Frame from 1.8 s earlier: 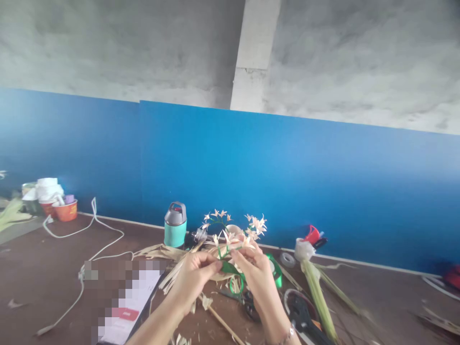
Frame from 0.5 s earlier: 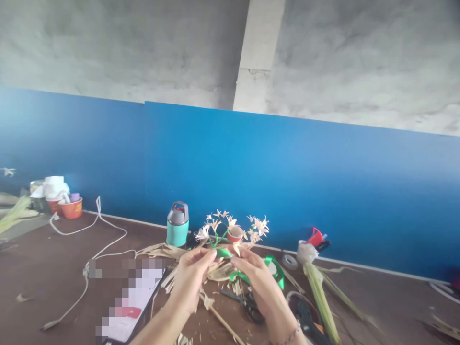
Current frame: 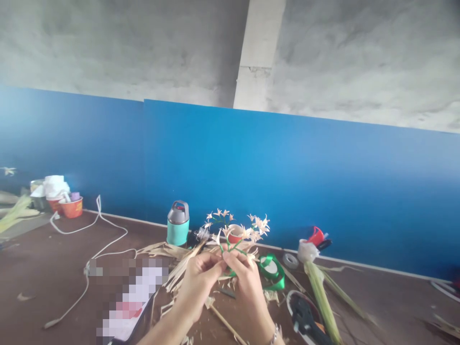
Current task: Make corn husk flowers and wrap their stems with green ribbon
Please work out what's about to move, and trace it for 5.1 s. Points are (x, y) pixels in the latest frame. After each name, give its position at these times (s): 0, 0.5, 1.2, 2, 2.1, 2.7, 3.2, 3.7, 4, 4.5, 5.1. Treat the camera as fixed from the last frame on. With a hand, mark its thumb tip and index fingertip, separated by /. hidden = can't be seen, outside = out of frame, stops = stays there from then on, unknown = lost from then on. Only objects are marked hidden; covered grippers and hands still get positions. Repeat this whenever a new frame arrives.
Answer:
corn husk flower sprig with green stem: (227, 244) (232, 250) (222, 241) (229, 246) (230, 249) (232, 250) (231, 250) (230, 248) (228, 244) (233, 252) (232, 245)
green satin ribbon: (232, 273) (228, 276) (227, 280) (227, 282) (229, 289) (231, 288) (227, 292) (224, 299) (233, 297) (231, 300) (236, 311)
left hand: (228, 259)/(226, 271) (217, 267)/(225, 267) (220, 254)/(216, 262) (223, 262)/(212, 268) (225, 270)/(216, 269) (224, 269)/(217, 273) (226, 271)/(216, 275) (220, 267)/(224, 274) (225, 264)/(215, 274) (226, 282)/(223, 274) (225, 276)/(227, 282)
right hand: (224, 251)/(224, 259) (225, 253)/(226, 254) (223, 251)/(221, 250) (228, 258)/(222, 255) (226, 263)/(219, 263) (226, 262)/(226, 261) (226, 261)/(226, 269) (226, 260)/(228, 260) (227, 258)/(225, 253) (228, 273)/(225, 274) (227, 266)/(232, 265)

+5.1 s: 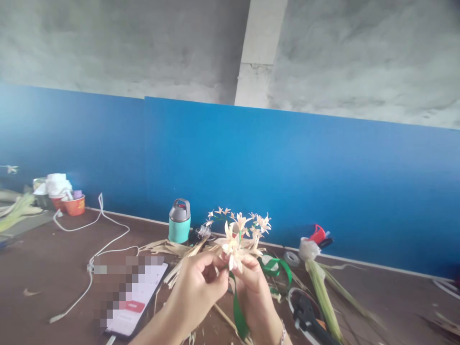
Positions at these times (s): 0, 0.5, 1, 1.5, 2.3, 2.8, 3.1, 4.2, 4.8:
corn husk flower sprig with green stem: (234, 243) (222, 235) (223, 233) (226, 235) (241, 253) (236, 244) (233, 245) (222, 234) (233, 241)
green satin ribbon: (239, 309) (224, 259) (226, 256) (227, 277) (240, 300) (232, 294) (232, 292) (230, 278) (239, 290)
left hand: (227, 274)/(230, 280) (221, 255)/(220, 266) (218, 248)/(215, 262) (217, 248)/(211, 260) (232, 281)/(227, 289) (222, 270)/(224, 276) (220, 268)/(221, 277) (222, 255)/(215, 263) (230, 268)/(228, 279)
right hand: (230, 264)/(235, 263) (225, 261)/(226, 263) (232, 256)/(234, 266) (225, 266)/(224, 265) (230, 268)/(235, 267) (226, 259)/(226, 260) (223, 260)/(226, 266) (230, 256)/(223, 255) (227, 257)/(232, 263)

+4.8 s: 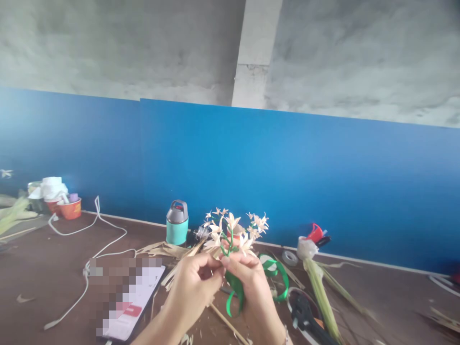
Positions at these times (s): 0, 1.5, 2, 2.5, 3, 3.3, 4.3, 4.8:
corn husk flower sprig with green stem: (229, 241) (215, 232) (229, 240) (241, 254) (235, 245) (234, 241) stops
green satin ribbon: (235, 290) (219, 276) (226, 286) (232, 301) (230, 279) (228, 275) (235, 289) (237, 290)
left hand: (227, 269)/(224, 280) (214, 247)/(203, 264) (223, 260)/(214, 264) (231, 279)/(221, 277) (228, 271)/(224, 276) (222, 266)/(221, 275) (229, 267)/(225, 277) (229, 263)/(220, 276)
right hand: (223, 258)/(229, 264) (215, 272)/(213, 280) (226, 256)/(216, 254) (228, 265)/(228, 269) (226, 260)/(227, 263) (224, 254)/(227, 263) (229, 252)/(232, 252) (229, 254)/(230, 250)

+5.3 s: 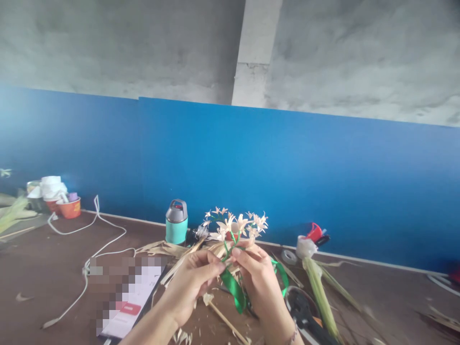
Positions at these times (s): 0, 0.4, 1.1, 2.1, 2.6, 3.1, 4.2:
corn husk flower sprig with green stem: (232, 240) (232, 240) (234, 246) (233, 241) (233, 241) (229, 238) (213, 227)
green satin ribbon: (234, 289) (234, 292) (232, 284) (226, 275) (237, 297) (228, 297) (222, 276)
left hand: (227, 262)/(214, 273) (228, 267)/(216, 272) (215, 264)/(219, 275) (213, 267)/(221, 275) (227, 275)/(219, 280) (217, 265)/(215, 279) (216, 248)/(209, 260)
right hand: (232, 251)/(235, 247) (225, 261)/(228, 266) unknown

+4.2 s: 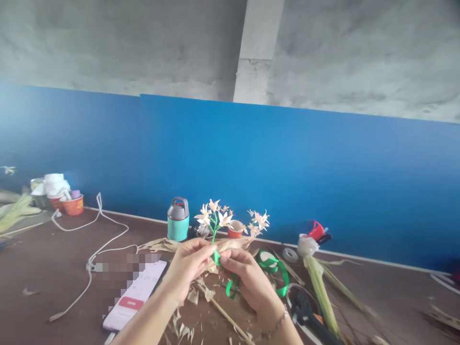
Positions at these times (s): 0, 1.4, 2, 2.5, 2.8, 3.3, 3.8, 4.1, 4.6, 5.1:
corn husk flower sprig with green stem: (215, 225) (199, 255) (199, 266) (197, 269) (194, 270) (196, 267) (203, 261) (211, 269) (209, 267) (211, 272)
green satin ribbon: (224, 273) (210, 295) (205, 312) (201, 317) (201, 318) (207, 310) (209, 296) (211, 303) (212, 307) (211, 313)
left hand: (218, 246)/(211, 257) (194, 274)/(190, 285) (187, 288)/(189, 298) (184, 293)/(183, 301) (186, 295)/(182, 301) (193, 288)/(190, 300) (192, 276)/(193, 287) (201, 282)/(201, 289) (201, 284)/(202, 297) (202, 293)/(202, 301)
right hand: (221, 256)/(219, 262) (244, 255)/(236, 259) (213, 272)/(205, 280) (207, 278)/(200, 280) (202, 274)/(193, 274) (207, 272)/(197, 275) (249, 249)/(239, 254) (223, 267)/(217, 271) (215, 269)/(208, 276) (212, 273)/(202, 282)

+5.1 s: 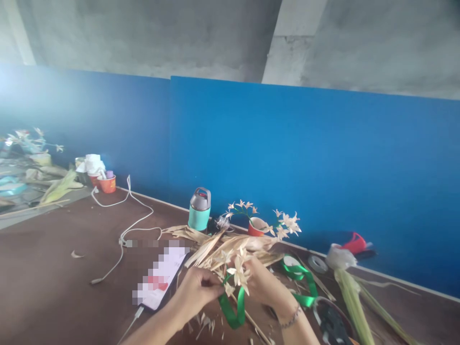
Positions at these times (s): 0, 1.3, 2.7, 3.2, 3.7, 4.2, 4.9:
corn husk flower sprig with green stem: (234, 269) (226, 251) (223, 250) (223, 247) (230, 230) (234, 241) (240, 249)
green satin ribbon: (233, 310) (231, 296) (228, 293) (227, 288) (253, 288) (249, 290) (244, 292)
left hand: (224, 289)/(224, 296) (221, 268)/(209, 278) (217, 272)/(214, 283) (210, 270)/(214, 279) (232, 259)/(228, 269) (236, 268)/(229, 279) (236, 277)/(229, 276)
right hand: (236, 271)/(225, 279) (213, 262)/(216, 260) (215, 265)/(215, 265) (216, 261)/(223, 271) (233, 262)/(234, 266) unknown

